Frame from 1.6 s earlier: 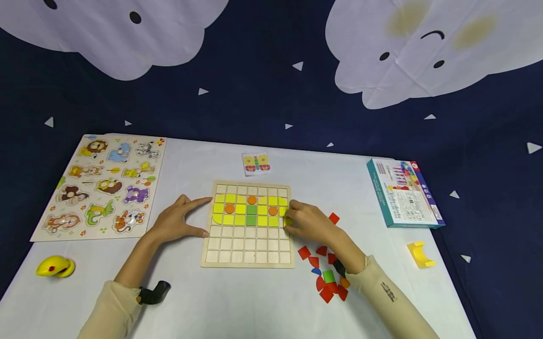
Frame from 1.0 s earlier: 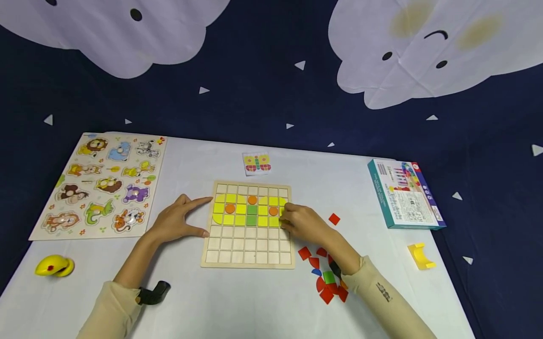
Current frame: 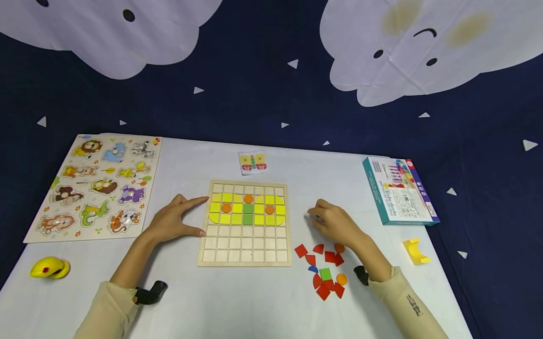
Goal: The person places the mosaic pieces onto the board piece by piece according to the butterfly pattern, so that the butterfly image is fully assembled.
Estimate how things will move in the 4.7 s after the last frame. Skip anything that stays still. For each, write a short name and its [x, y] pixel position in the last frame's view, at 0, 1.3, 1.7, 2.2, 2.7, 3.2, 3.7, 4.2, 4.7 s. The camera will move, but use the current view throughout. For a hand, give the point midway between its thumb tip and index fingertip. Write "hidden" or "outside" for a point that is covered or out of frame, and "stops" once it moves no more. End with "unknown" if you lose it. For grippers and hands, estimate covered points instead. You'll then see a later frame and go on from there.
red quarter-circle tile: [319, 249] [319, 249] [319, 249] [319, 249] [315, 245] [281, 232] [247, 227] [217, 228] [212, 231]
right hand: [311, 219] [328, 224] [324, 238] [322, 251] [318, 247] [285, 234] [252, 230] [225, 229] [218, 231]

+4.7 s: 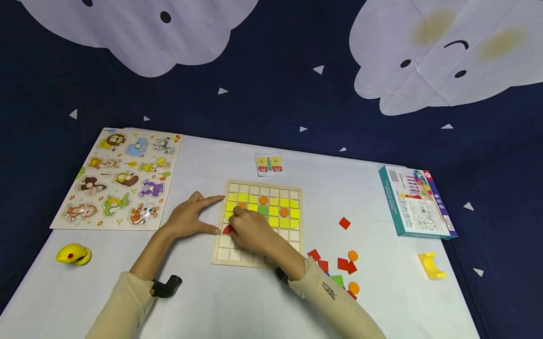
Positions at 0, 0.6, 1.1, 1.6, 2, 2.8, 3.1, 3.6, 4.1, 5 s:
red square tile: [344, 223] [344, 223] [344, 223] [344, 223] [345, 223] [331, 223] [311, 223] [276, 228] [249, 231] [239, 230]
right hand: [234, 230] [233, 231] [281, 222] [336, 221] [348, 224] [334, 226] [314, 226] [280, 231] [256, 236] [244, 231]

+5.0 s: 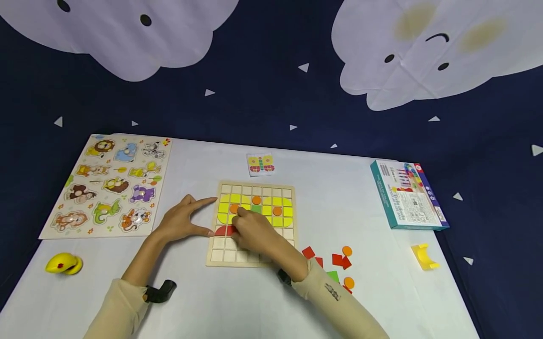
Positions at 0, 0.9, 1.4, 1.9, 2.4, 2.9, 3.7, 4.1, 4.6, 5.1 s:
red square tile: [308, 252] [308, 252] [308, 252] [307, 251] [291, 245] [267, 236] [243, 231] stops
right hand: [237, 232] [298, 242] [310, 255] [307, 255] [293, 247] [271, 239] [248, 232] [246, 231] [285, 236] [327, 266]

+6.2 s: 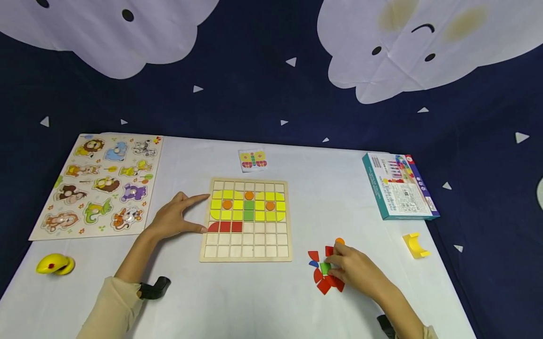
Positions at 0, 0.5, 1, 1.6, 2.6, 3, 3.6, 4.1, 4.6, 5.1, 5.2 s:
green square tile: [325, 268] [323, 264] [290, 243] [252, 229] stops
red square tile: [329, 250] [329, 250] [329, 250] [329, 250] [329, 250] [329, 250] [329, 250] [326, 250] [314, 242] [289, 234] [284, 233]
right hand: [329, 271] [324, 267] [293, 245] [258, 232] [272, 229] [306, 240] [334, 256] [330, 254] [317, 246] [293, 238] [288, 237]

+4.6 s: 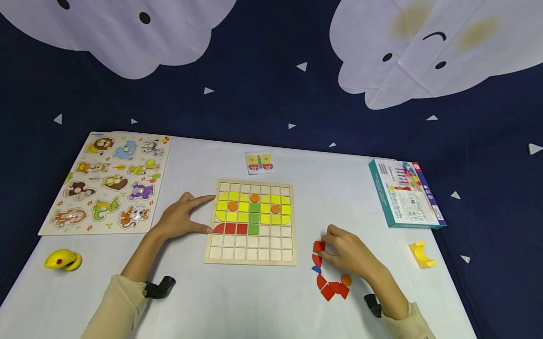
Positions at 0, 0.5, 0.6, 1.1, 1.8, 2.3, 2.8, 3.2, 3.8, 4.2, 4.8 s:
red square tile: [319, 247] [294, 238] [289, 237] [269, 232] [264, 229] stops
red square tile: [327, 293] [327, 293] [327, 293] [327, 293] [327, 293] [327, 293] [327, 293] [327, 293] [328, 290] [327, 290] [311, 267]
right hand: [322, 251] [298, 242] [293, 241] [275, 235] [268, 231] [286, 235] [321, 264] [328, 288] [328, 295] [327, 293] [312, 270]

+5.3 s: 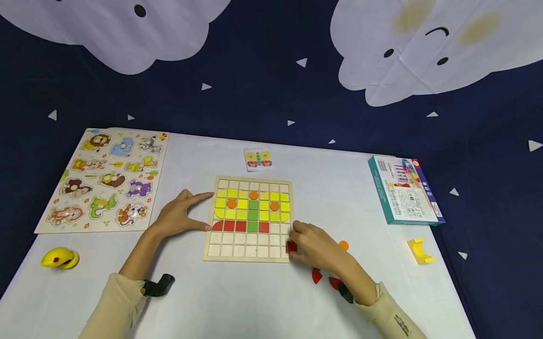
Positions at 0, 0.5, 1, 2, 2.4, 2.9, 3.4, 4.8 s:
red square tile: [291, 247] [282, 234] [277, 226] stops
red quarter-circle tile: [316, 257] [316, 257] [316, 257] [316, 257] [316, 257] [316, 257] [313, 256] [312, 246]
right hand: [293, 249] [285, 237] [277, 229] [309, 249] [318, 256] [319, 257] [319, 260] [311, 247]

